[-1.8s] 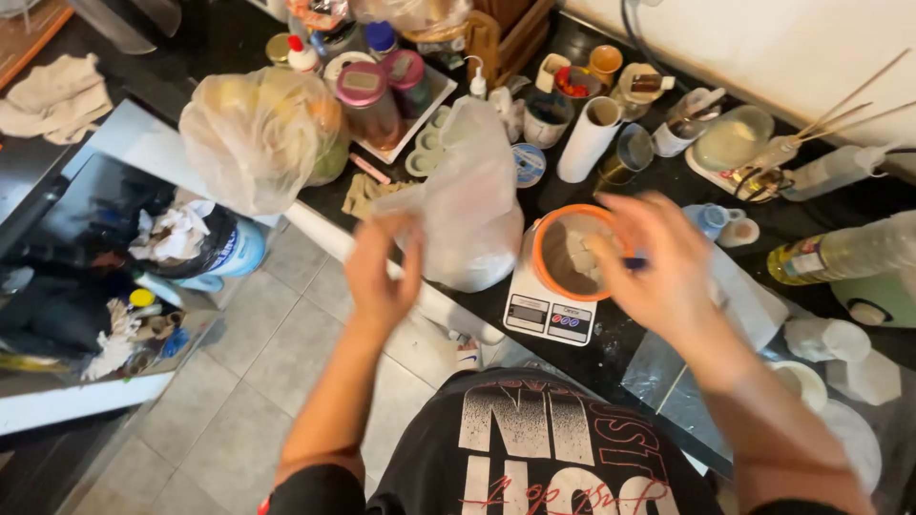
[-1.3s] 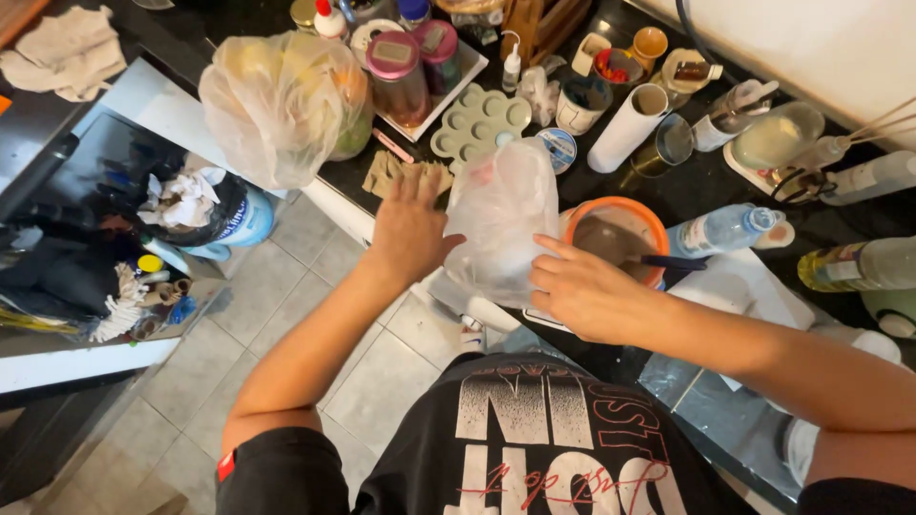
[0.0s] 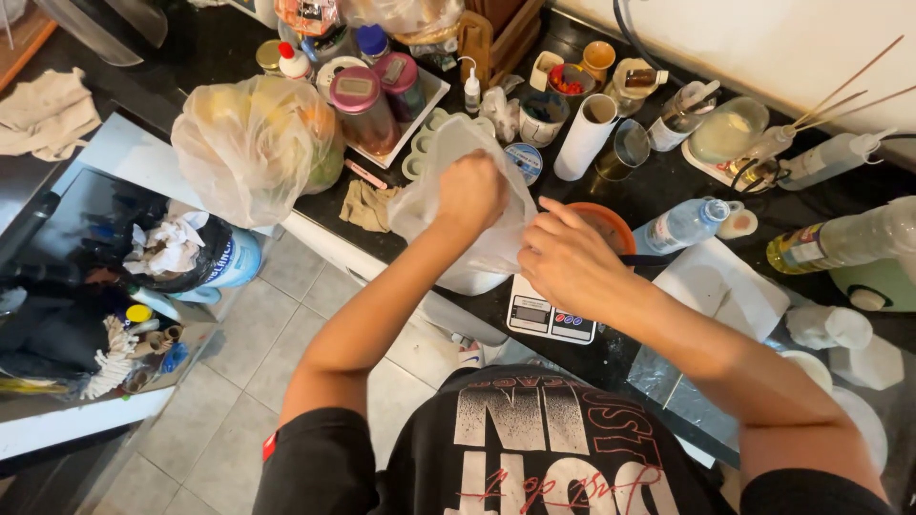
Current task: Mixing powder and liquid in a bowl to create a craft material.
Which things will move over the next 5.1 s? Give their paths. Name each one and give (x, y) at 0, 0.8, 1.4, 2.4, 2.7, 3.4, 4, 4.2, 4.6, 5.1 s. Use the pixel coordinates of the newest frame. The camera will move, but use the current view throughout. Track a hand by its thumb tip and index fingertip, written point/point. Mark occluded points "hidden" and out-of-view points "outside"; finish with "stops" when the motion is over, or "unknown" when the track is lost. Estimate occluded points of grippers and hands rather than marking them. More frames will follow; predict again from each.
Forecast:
translucent plastic bag with white contents: (461, 215) (480, 204) (480, 204) (480, 204) (480, 204) (480, 204) (480, 204) (480, 204) (480, 204) (473, 245)
white powder bag with red print: (484, 200) (733, 278) (710, 331) (685, 283) (686, 276) (649, 278) (668, 287) (676, 300) (690, 300) (599, 251)
left hand: (500, 173)/(487, 179) (759, 208)/(764, 243) (665, 242)/(670, 246) (612, 195)/(614, 205) (617, 194)/(615, 210) (585, 182)/(584, 196) (647, 197)/(630, 223) (706, 224)/(677, 252) (810, 262)/(760, 280) unknown
right hand: (520, 268)/(532, 263) (612, 349)/(639, 285) (662, 363)/(693, 337) (676, 327)/(712, 311) (696, 326)/(710, 347) (680, 324)/(700, 299) (671, 319)/(696, 304) (631, 298)/(646, 272) (639, 332)/(684, 280) (554, 178)/(562, 150)

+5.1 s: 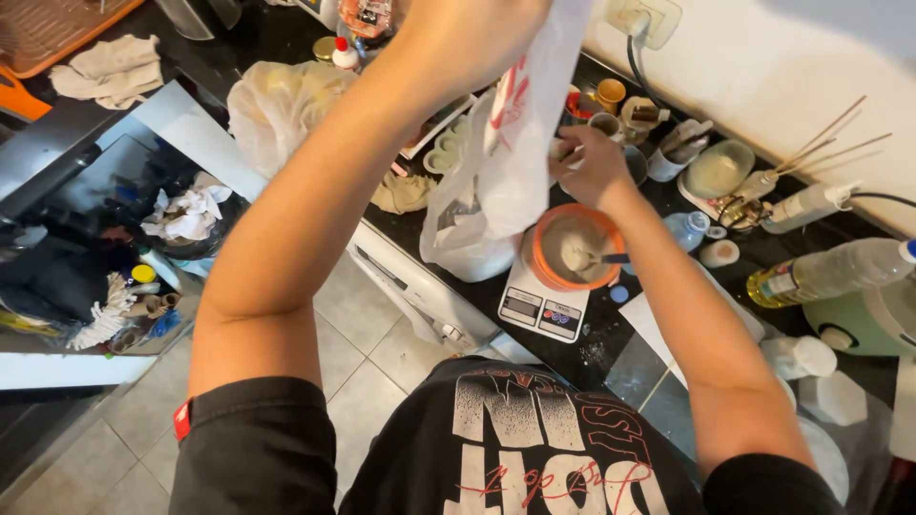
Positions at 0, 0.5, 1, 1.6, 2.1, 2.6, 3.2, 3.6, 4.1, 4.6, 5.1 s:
translucent plastic bag with white contents: (469, 215) (473, 209) (479, 188) (480, 195) (479, 202) (432, 200) stops
white powder bag with red print: (578, 218) (492, 148) (480, 162) (467, 178) (470, 196) hidden hidden hidden hidden hidden hidden
small orange bucket: (575, 248) (575, 248) (575, 248) (575, 248) (575, 248) (575, 248) (575, 248) (575, 248) (551, 229) (597, 302) (594, 306)
white digital kitchen scale: (547, 293) (547, 293) (547, 293) (547, 293) (547, 293) (547, 293) (547, 293) (536, 291) (524, 268) stops
right hand: (549, 163)/(559, 142) (536, 118)/(537, 138) (524, 97)/(537, 129) (522, 96)/(523, 121) (522, 127)/(523, 135) (476, 285)/(501, 240) (495, 305)/(499, 282) (558, 320)/(575, 300) (552, 280)/(605, 236) (592, 345)/(650, 305) (612, 409)/(665, 388)

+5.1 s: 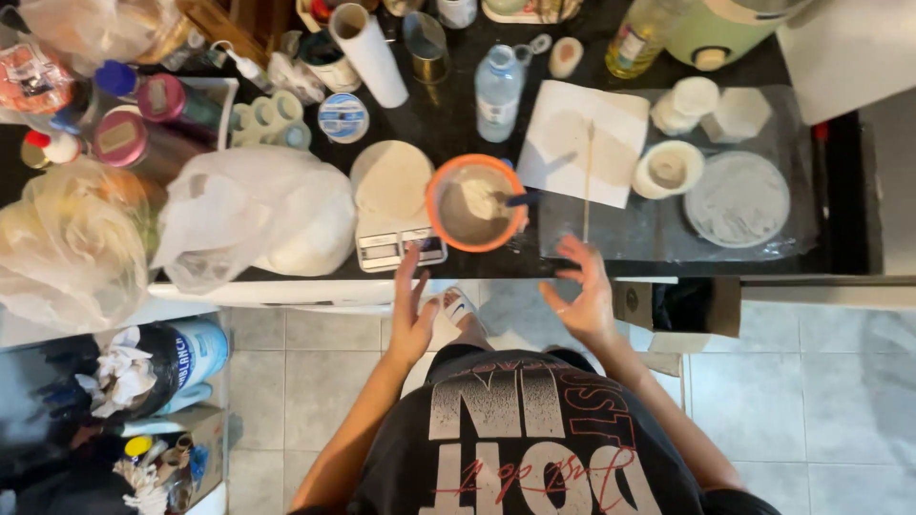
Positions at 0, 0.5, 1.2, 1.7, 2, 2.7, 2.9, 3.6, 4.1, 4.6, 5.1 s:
small clear plastic cup: hidden hidden hidden hidden hidden hidden hidden (698, 309) (734, 341) (559, 192) (520, 175)
black plastic bag: hidden (682, 282) (659, 279) (657, 288) (666, 292) (665, 287) (662, 289) (668, 289) (676, 289) stops
left hand: (438, 304)/(417, 252) (584, 357)/(579, 328) (662, 309)/(665, 302) (658, 293)/(653, 284) (653, 299)/(653, 287) (654, 304)/(671, 287) (656, 304)/(674, 287) (660, 316)/(673, 287) (550, 370)/(547, 349) (468, 353)/(460, 336) (439, 354)/(432, 340)
right hand: (543, 287)/(572, 237) (602, 355)/(600, 343) (661, 296)/(660, 287) (667, 296)/(666, 290) (675, 300)/(676, 293) (667, 279)/(672, 273) (662, 279)/(668, 274) (710, 319)/(705, 320) (763, 348)/(753, 356) (582, 183)/(590, 187) (540, 166)/(535, 159)

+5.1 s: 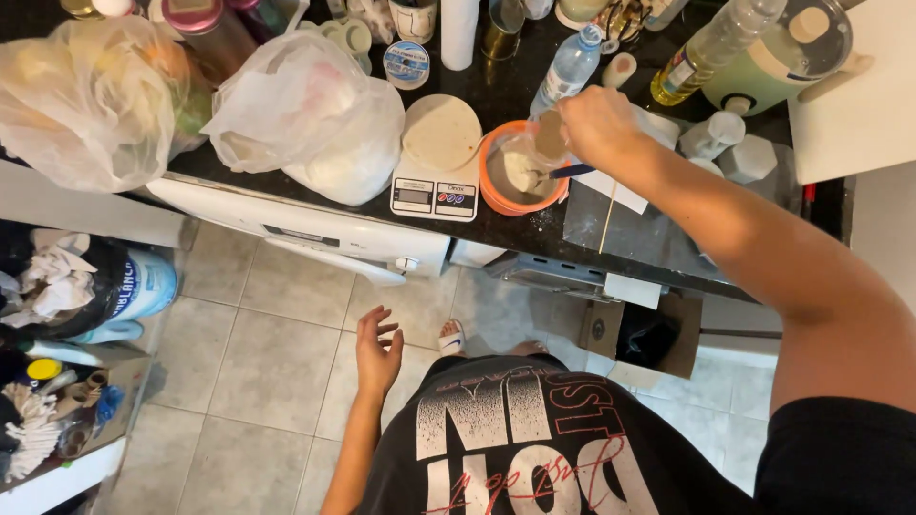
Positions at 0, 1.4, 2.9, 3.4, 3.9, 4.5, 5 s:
small clear plastic cup: (550, 133) (542, 128) (718, 383) hidden hidden hidden hidden
small light blue water bottle: (567, 72) (567, 72) (567, 72) (567, 72) (567, 72) (577, 85) (594, 134)
left hand: (397, 332)/(391, 313) (403, 329)/(400, 312) (554, 352)/(555, 342) (547, 362)/(546, 351) (524, 345)/(522, 333) (476, 268)/(478, 258) (492, 275)/(493, 264)
right hand: (578, 126)/(571, 119) (587, 122)/(567, 109) (734, 394)/(728, 397) (652, 373)/(650, 380) (647, 248)/(643, 249) (555, 97)/(596, 65) (598, 160)/(580, 103)

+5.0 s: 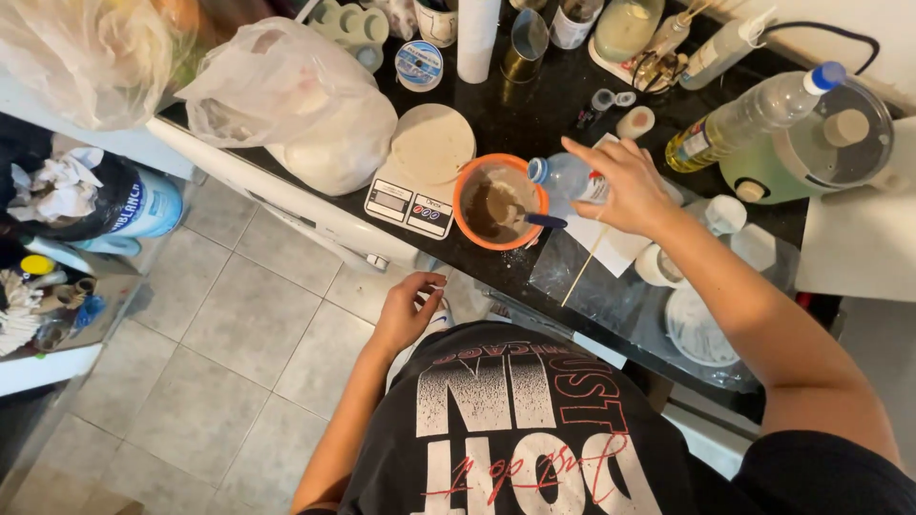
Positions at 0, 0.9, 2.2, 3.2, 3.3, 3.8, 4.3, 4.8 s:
spoon with dark blue handle: (535, 219) (535, 219) (521, 211) (516, 246) (528, 224) (520, 253) (518, 241) (518, 241)
small light blue water bottle: (575, 180) (571, 188) (538, 107) (538, 107) (538, 107) (538, 107) (540, 110) (576, 165)
left hand: (440, 294)/(444, 283) (438, 300)/(442, 291) (466, 191)/(455, 213) (476, 193)/(466, 217) (477, 194)/(467, 217) (477, 199)/(470, 221) (470, 201)/(464, 223) (468, 193)/(463, 219)
right hand: (575, 208)/(567, 145) (576, 214)/(559, 152) (506, 216)/(513, 203) (511, 248)/(507, 242) (522, 233)/(518, 224) (511, 257)/(512, 249) (521, 126)/(561, 96) (565, 200)/(581, 119)

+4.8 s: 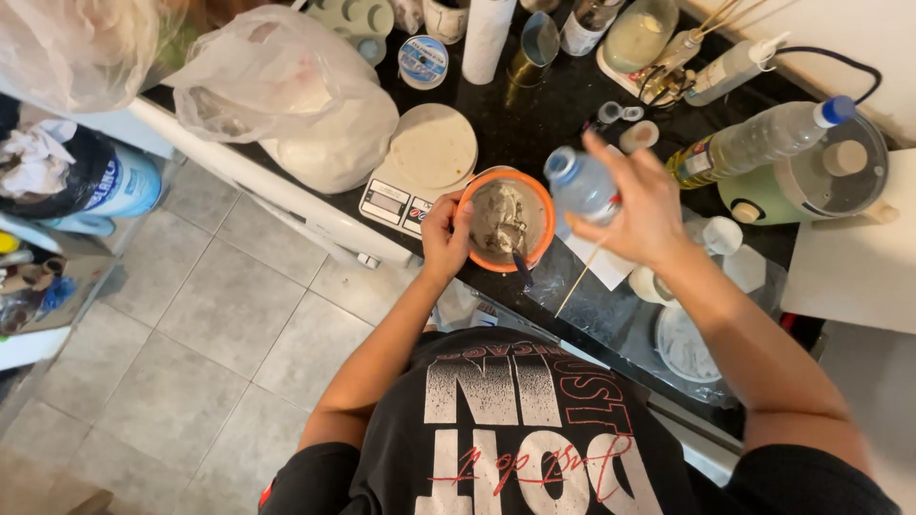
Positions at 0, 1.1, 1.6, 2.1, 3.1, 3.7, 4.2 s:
small light blue water bottle: (584, 186) (577, 219) (570, 125) (553, 113) stops
left hand: (468, 202)/(461, 228) (472, 201)/(463, 226) (467, 201)/(458, 227) (470, 198)/(460, 224) (477, 202)/(466, 226) (484, 209)/(473, 231) (487, 213)/(477, 233)
right hand: (568, 216)/(592, 137) (567, 251)/(569, 178) (543, 139)/(589, 86) (558, 254)/(555, 225) (517, 250)/(511, 241) (515, 254)/(513, 245) (522, 251)/(520, 242)

